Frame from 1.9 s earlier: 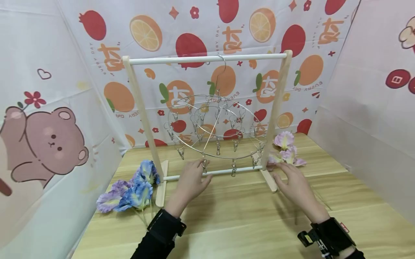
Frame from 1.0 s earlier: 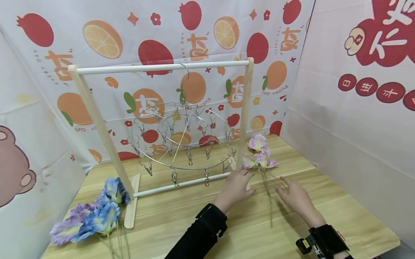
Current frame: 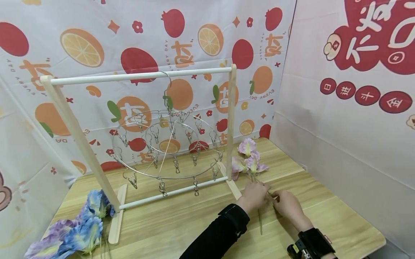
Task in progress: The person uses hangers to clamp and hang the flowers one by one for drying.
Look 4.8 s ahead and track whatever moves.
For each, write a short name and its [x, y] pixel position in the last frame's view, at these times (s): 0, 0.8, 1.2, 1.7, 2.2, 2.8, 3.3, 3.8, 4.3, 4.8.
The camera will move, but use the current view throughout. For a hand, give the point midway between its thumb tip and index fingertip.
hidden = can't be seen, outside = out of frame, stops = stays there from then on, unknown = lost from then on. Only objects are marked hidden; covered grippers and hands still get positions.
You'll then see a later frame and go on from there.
pink artificial flower: [238, 166] [245, 156] [248, 151] [249, 155] [251, 163] [254, 182] [245, 206] [230, 222] [205, 235] [193, 237]
left hand: [269, 197] [264, 187] [257, 182] [254, 183] [253, 189] [247, 185] [236, 185] [214, 189] [183, 196] [164, 194]
right hand: [273, 204] [267, 199] [261, 196] [259, 181] [252, 178] [248, 183] [237, 189] [216, 198] [189, 207] [175, 208]

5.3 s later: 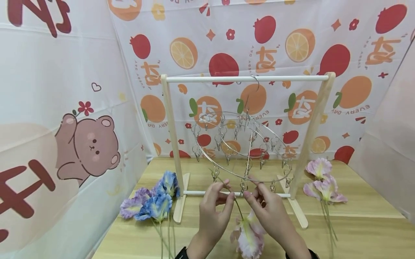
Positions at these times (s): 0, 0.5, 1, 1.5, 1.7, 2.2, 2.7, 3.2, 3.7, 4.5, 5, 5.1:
pink artificial flower: [250, 237] [247, 237] [255, 237] [250, 230] [252, 231] [250, 224] [251, 215] [261, 212] stops
left hand: [229, 191] [230, 192] [226, 191] [222, 189] [220, 188] [218, 185] [220, 190] [224, 209] [274, 240] [333, 239] [328, 225] [326, 224]
right hand: [244, 189] [238, 194] [236, 194] [234, 191] [234, 191] [234, 189] [236, 195] [261, 206] [308, 210] [338, 228] [334, 231] [333, 232]

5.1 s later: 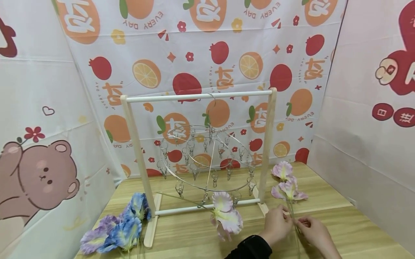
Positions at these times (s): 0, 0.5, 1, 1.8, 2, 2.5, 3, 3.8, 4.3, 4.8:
pink artificial flower: [282, 170] [283, 171] [282, 169] [284, 162] [286, 171] [296, 177] [303, 183] [281, 200] [274, 205] [273, 234]
left hand: [291, 219] [290, 219] [294, 221] [285, 220] [281, 221] [278, 237] [280, 239] [277, 219] [279, 220] [267, 212]
right hand: [298, 226] [295, 228] [294, 230] [283, 231] [282, 228] [287, 209] [287, 211] [279, 215] [276, 220] [267, 217]

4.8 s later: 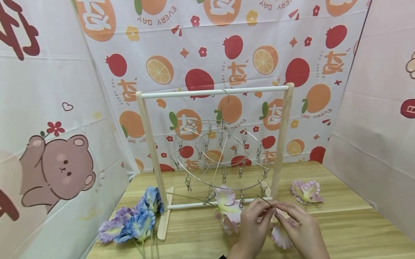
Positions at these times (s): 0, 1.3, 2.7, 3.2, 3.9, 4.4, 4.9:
pink artificial flower: [283, 233] [256, 242] [232, 239] [232, 240] [233, 236] [233, 232] [238, 233]
left hand: [277, 210] [243, 205] [216, 205] [214, 205] [211, 203] [211, 204] [213, 210]
right hand: [277, 215] [259, 197] [226, 211] [225, 208] [221, 207] [222, 206] [225, 208]

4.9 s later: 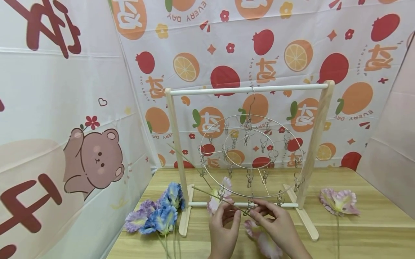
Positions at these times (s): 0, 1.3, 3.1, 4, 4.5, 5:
pink artificial flower: [263, 239] [305, 218] stops
pink artificial flower: [338, 201] [338, 201] [342, 200] [346, 200] [350, 190] [354, 198]
left hand: [237, 212] [312, 246] unknown
right hand: [250, 211] [305, 222] [338, 258] [339, 257] [338, 235] [339, 226]

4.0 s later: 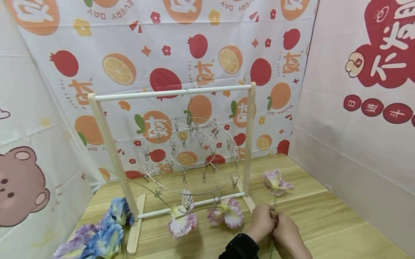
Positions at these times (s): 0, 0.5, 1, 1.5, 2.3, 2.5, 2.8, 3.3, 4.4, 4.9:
pink artificial flower: [278, 182] [279, 174] [281, 180] [281, 182] [276, 193] [273, 199] [266, 216] [261, 232] [228, 242] [195, 247]
right hand: [276, 232] [273, 214] [273, 206] [270, 207] [269, 208] [266, 210] [261, 211] [254, 213] [226, 210] [193, 204]

